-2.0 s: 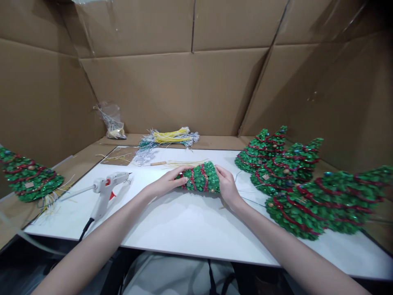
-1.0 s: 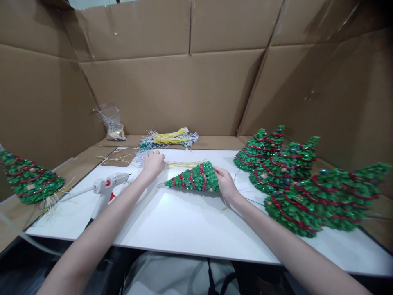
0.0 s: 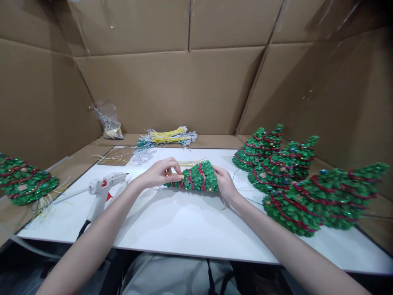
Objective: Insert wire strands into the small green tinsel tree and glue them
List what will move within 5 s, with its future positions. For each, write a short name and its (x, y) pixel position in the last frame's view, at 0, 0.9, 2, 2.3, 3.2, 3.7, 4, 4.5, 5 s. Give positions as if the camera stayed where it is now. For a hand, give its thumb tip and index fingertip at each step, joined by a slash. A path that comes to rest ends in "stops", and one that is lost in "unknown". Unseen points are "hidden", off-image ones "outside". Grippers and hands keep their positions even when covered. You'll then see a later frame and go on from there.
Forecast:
right hand: (208, 169)/(201, 169) (208, 169)/(202, 170) (209, 170)/(204, 172) (209, 171)/(205, 173) (211, 167)/(209, 175) (210, 168)/(209, 175) (210, 168)/(208, 174) (212, 167)/(213, 176) (213, 167)/(215, 177)

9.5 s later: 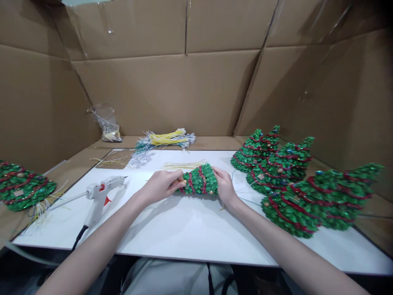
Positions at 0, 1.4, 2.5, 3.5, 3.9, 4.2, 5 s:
right hand: (209, 170)/(207, 177) (212, 168)/(215, 179) (211, 168)/(214, 178) (211, 167)/(215, 178) (209, 168)/(211, 178) stops

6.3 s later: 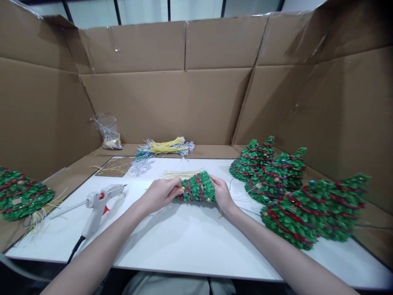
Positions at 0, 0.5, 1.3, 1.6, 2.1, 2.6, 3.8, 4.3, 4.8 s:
wooden-handled awl: (181, 188) (173, 185) (160, 180) (160, 180) (160, 180) (161, 180) (169, 184) (173, 186) (179, 178)
left hand: (181, 189)/(179, 192) (167, 170)/(172, 182) (170, 170)/(175, 186) (171, 171)/(176, 186) (171, 171)/(176, 186) (175, 174)/(176, 187) (181, 182)/(179, 194) (184, 183)/(178, 196) (188, 178)/(179, 190)

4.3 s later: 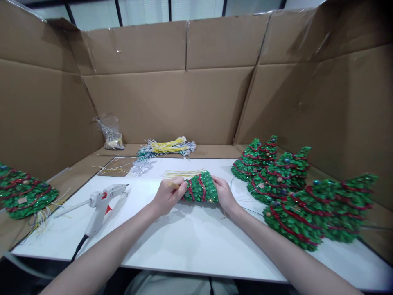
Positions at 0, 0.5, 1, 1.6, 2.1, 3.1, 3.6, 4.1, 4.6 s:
wooden-handled awl: (175, 186) (181, 178) (172, 175) (168, 176) (171, 182) (176, 180) (179, 177) (164, 180) (164, 180)
left hand: (186, 183)/(180, 195) (190, 178)/(181, 190) (183, 174)/(181, 189) (181, 175)/(181, 188) (182, 179)/(181, 192) (188, 180)/(182, 193) (189, 177)/(183, 191) (183, 188)/(182, 185) (180, 186)/(179, 185)

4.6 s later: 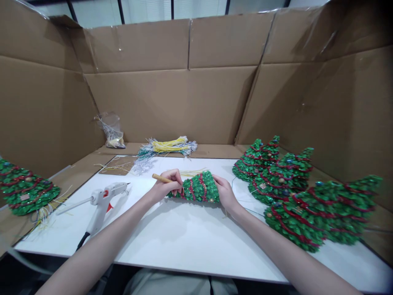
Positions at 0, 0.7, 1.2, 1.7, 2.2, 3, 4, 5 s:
wooden-handled awl: (165, 179) (167, 185) (171, 197) (172, 197) (178, 197) (182, 194) (185, 201) (177, 196)
left hand: (181, 186)/(180, 185) (183, 193)/(182, 192) (185, 196)/(184, 200) (187, 196)/(184, 201) (189, 197)/(185, 199) (190, 196)/(186, 197) (191, 197)/(189, 200) (187, 196)/(184, 199)

